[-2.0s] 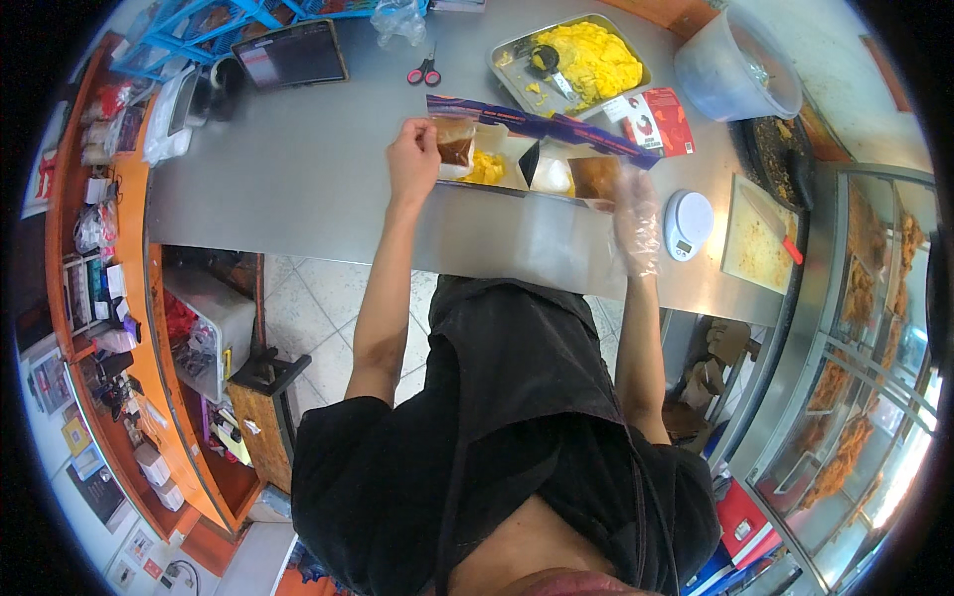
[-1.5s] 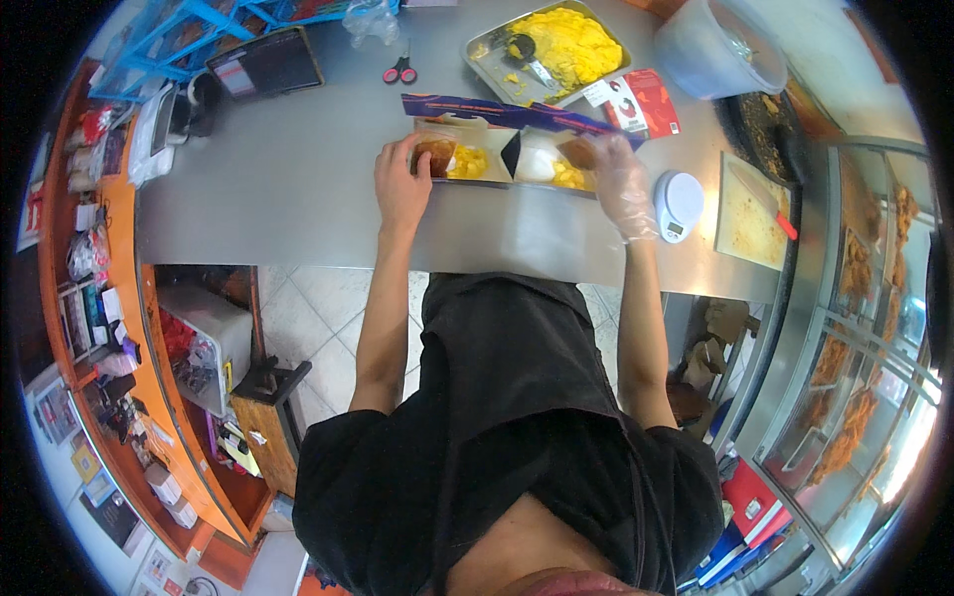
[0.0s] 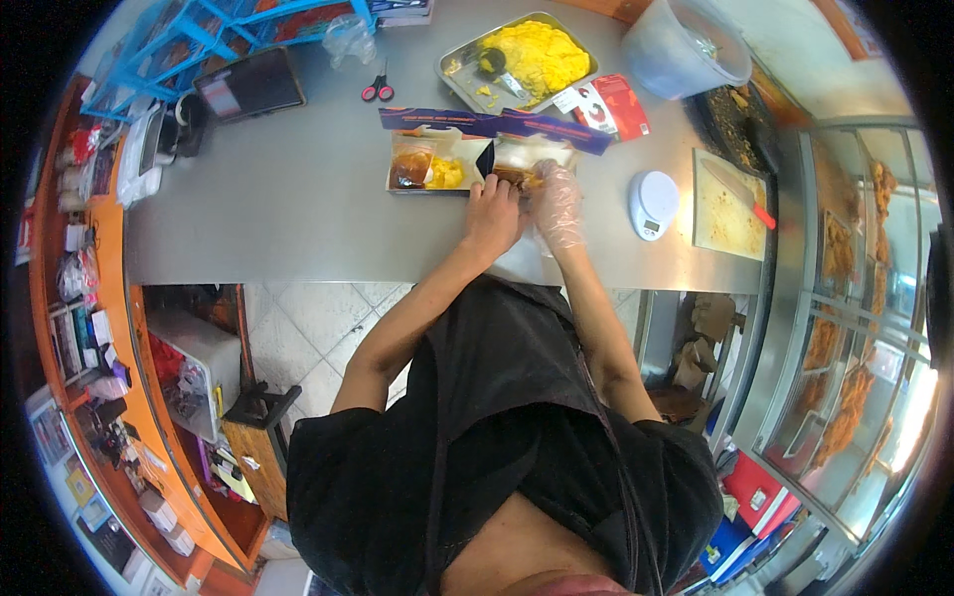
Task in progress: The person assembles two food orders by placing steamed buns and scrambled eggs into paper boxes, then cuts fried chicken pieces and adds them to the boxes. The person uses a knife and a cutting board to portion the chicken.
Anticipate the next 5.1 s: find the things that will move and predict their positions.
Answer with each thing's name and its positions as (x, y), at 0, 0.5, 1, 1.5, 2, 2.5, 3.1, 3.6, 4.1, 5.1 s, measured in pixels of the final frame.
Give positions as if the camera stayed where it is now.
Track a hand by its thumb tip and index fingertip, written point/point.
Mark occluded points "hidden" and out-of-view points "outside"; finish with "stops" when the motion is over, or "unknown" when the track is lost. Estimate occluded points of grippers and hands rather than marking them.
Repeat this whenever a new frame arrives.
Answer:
sliding glass cabinet door: (830, 402) (830, 402) (830, 402) (852, 395) (872, 342) (889, 280) stops
fried chicken piece: hidden hidden hidden (858, 481) (858, 481) (860, 453) (892, 423) (891, 436) (880, 437) hidden
left hand: (522, 215)/(515, 190) (511, 202)/(507, 186) (652, 280)/(657, 274) (737, 356)/(743, 354) (810, 448)/(827, 444) (848, 408)/(863, 403) stops
right hand: (537, 185)/(539, 168) (652, 280)/(649, 284) (836, 465)/(827, 501) (832, 489)/(820, 514) (846, 461)/(852, 466) (859, 465)/(859, 463) (885, 443)/(889, 430) (882, 447)/(896, 426) (892, 434)/(904, 419) (887, 447)/(890, 441)

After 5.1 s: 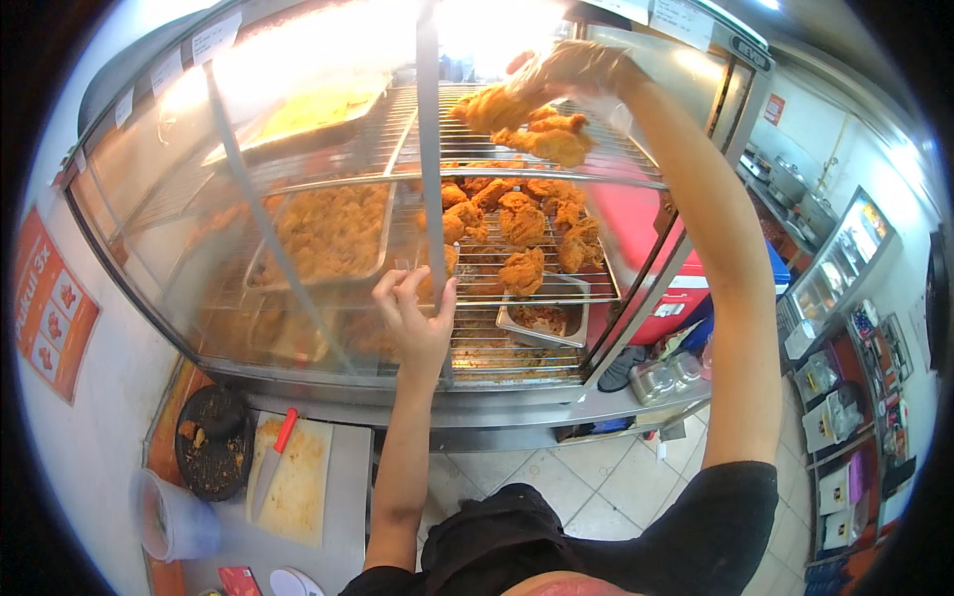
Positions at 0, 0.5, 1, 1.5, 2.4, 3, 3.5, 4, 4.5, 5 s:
sliding glass cabinet door: (295, 194) (290, 190) (286, 188) (293, 193) (300, 203) (302, 201) (310, 210) (337, 204) (327, 193) (376, 206)
breaded chicken cutlet: hidden hidden hidden hidden hidden hidden (483, 128) (583, 109) (732, 322) (702, 328)
breaded chicken cutlet: hidden hidden hidden hidden hidden hidden hidden (560, 118) (707, 328) (664, 329)
fried chicken piece: (559, 122) (570, 120) (605, 128) stops
fried chicken piece: (492, 107) (493, 100) (493, 100) (486, 107) (525, 54) (587, 121) stops
left hand: (452, 283)/(426, 268) (450, 284)/(425, 270) (452, 283)/(425, 270) (452, 284)/(425, 269) (451, 284)/(429, 270) (444, 277)/(433, 262) (439, 272)/(433, 260) (460, 274)/(460, 259) (461, 277)/(457, 261) (499, 271)/(498, 257)
right hand: (514, 84)/(508, 73) (552, 110)/(548, 107) (538, 103)/(548, 97) (480, 104)/(469, 89) (524, 50)/(521, 43) (464, 115)/(463, 104) (469, 101)/(467, 87) (609, 112)/(575, 89) (744, 336)/(710, 296) (699, 358)/(676, 298)

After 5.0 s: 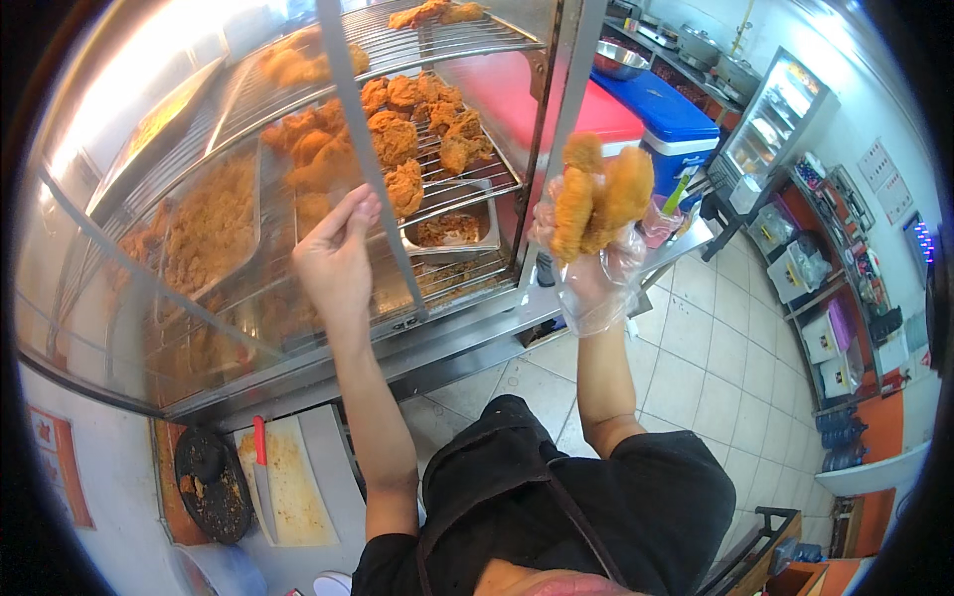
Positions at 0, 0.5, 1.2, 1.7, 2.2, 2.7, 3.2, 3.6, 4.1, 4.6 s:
sliding glass cabinet door: (238, 186) (342, 255) (207, 301) stops
red-handled knife: (262, 474) (262, 474) (262, 474) (269, 478) (262, 480) (283, 513) (324, 550) (307, 523) (303, 522) (301, 514)
breaded chicken cutlet: (622, 194) (679, 238) (592, 279) (313, 421) (275, 410) (260, 466) (287, 509) stops
breaded chicken cutlet: (572, 206) (654, 229) (581, 278) (356, 408) (317, 390) (260, 436) (277, 437) stops
left hand: (364, 201)/(362, 186) (528, 159)/(531, 159) (375, 318)/(360, 304) (275, 406)/(276, 407) (286, 413)/(289, 414) (315, 490)/(306, 514) (352, 536)/(352, 543) (346, 513)/(358, 517) (334, 507)/(346, 510) (332, 500)/(343, 505)
right hand: (625, 229)/(579, 167) (653, 277)/(674, 192) (540, 295)/(542, 237) (329, 416)/(328, 390) (286, 394)/(286, 385) (275, 454)/(263, 442) (296, 496)/(283, 475) (277, 511)/(282, 494) (274, 493)/(280, 489) (279, 482)/(282, 476)

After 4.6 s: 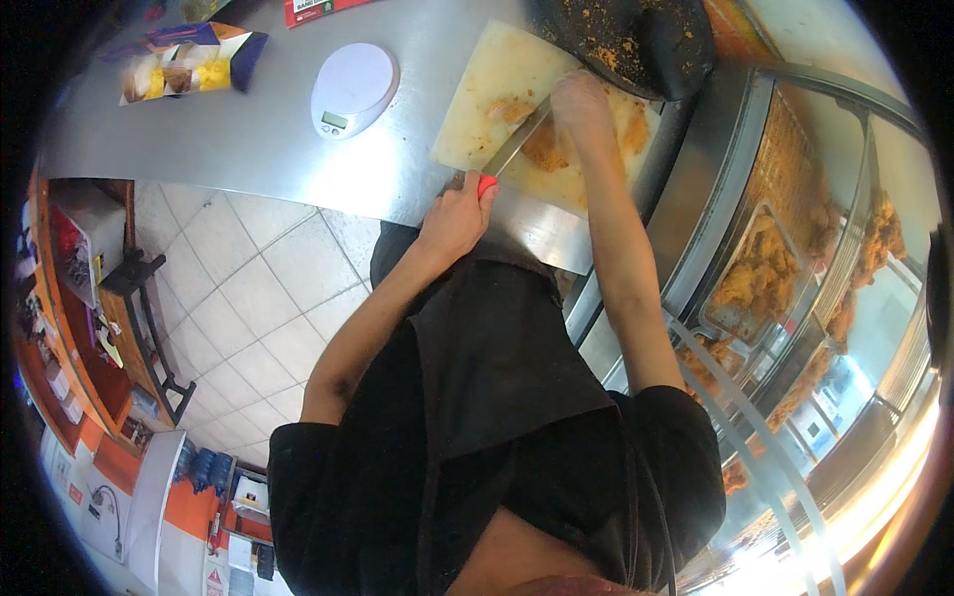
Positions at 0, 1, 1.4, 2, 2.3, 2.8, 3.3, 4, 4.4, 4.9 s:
red-handled knife: (510, 150) (520, 167) (524, 169) (537, 186) (547, 172) (559, 185) (464, 154) (213, 178) (170, 204) (176, 191)
breaded chicken cutlet: (537, 137) (537, 137) (537, 137) (537, 137) (537, 137) (537, 137) (535, 126) (296, 62) (222, 54) (230, 49)
left hand: (492, 189)/(474, 184) (492, 206)/(477, 200) (499, 208)/(478, 200) (507, 216)/(490, 210) (525, 192)/(503, 191) (537, 199)/(517, 200) (438, 209)/(430, 211) (258, 254)/(255, 236) (232, 279)/(231, 261) (230, 268)/(230, 252)
right hand: (558, 90)/(559, 94) (567, 108)/(568, 108) (574, 105)/(573, 108) (581, 119)/(582, 121) (583, 104)/(581, 108) (595, 108)/(595, 109) (501, 106)/(568, 106) (304, 84)/(310, 51) (236, 63)/(227, 32) (248, 58)/(247, 52)

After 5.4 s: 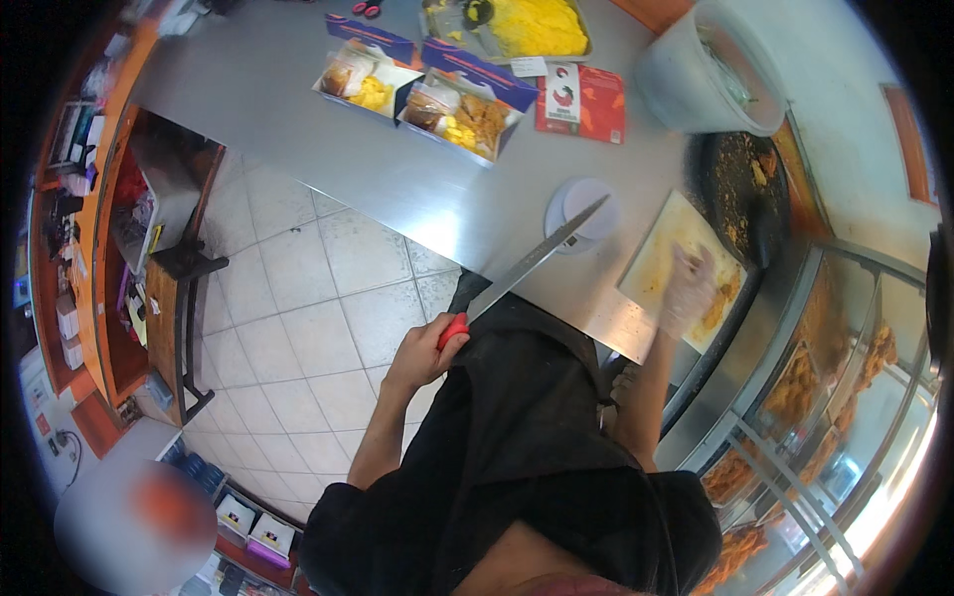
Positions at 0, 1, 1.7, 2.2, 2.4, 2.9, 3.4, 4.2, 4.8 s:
red-handled knife: (517, 271) (656, 302) (666, 306) (684, 288) (673, 312) (685, 297) (687, 302) (693, 311) (630, 282)
left hand: (468, 335)/(458, 322) (616, 329)/(598, 324) (631, 329)/(614, 320) (656, 308)/(640, 297) (642, 331)/(626, 318) (660, 315)/(643, 304) (659, 319)/(644, 307) (662, 325)/(644, 322) (591, 311)/(576, 311)
right hand: (677, 251)/(696, 254) (683, 260)/(678, 270) (702, 267)/(694, 273) (715, 256)/(710, 261) (710, 275)/(704, 281) (717, 268)/(715, 267) (717, 273)/(713, 274) (725, 314)/(711, 316) (669, 349)/(673, 348)

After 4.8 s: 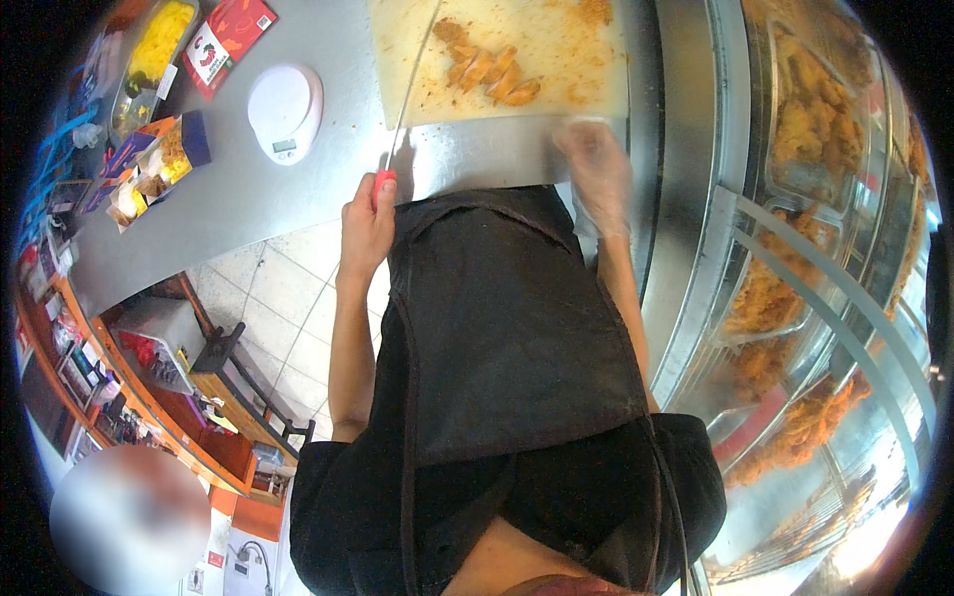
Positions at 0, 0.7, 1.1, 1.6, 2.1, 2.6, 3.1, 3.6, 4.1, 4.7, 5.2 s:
red-handled knife: (404, 112) (417, 43) stops
left hand: (388, 177)/(389, 185) (505, 134)/(490, 107) (510, 124)/(506, 119) (452, 153)/(449, 151) (448, 81)/(449, 78) (430, 75)/(432, 72) (461, 118)/(453, 93) (464, 107)/(451, 98) (408, 97)/(405, 97) (353, 271)/(345, 257) (380, 210)/(359, 219)
right hand: (562, 140)/(576, 134) (570, 133)/(588, 120) (583, 135)/(599, 127) (491, 166)/(497, 138) (455, 109)/(466, 72) (473, 109)/(487, 80) (489, 102)/(498, 69) (484, 112)/(499, 80) (490, 125)/(505, 93) (544, 106)/(551, 93) (558, 96)/(570, 76)

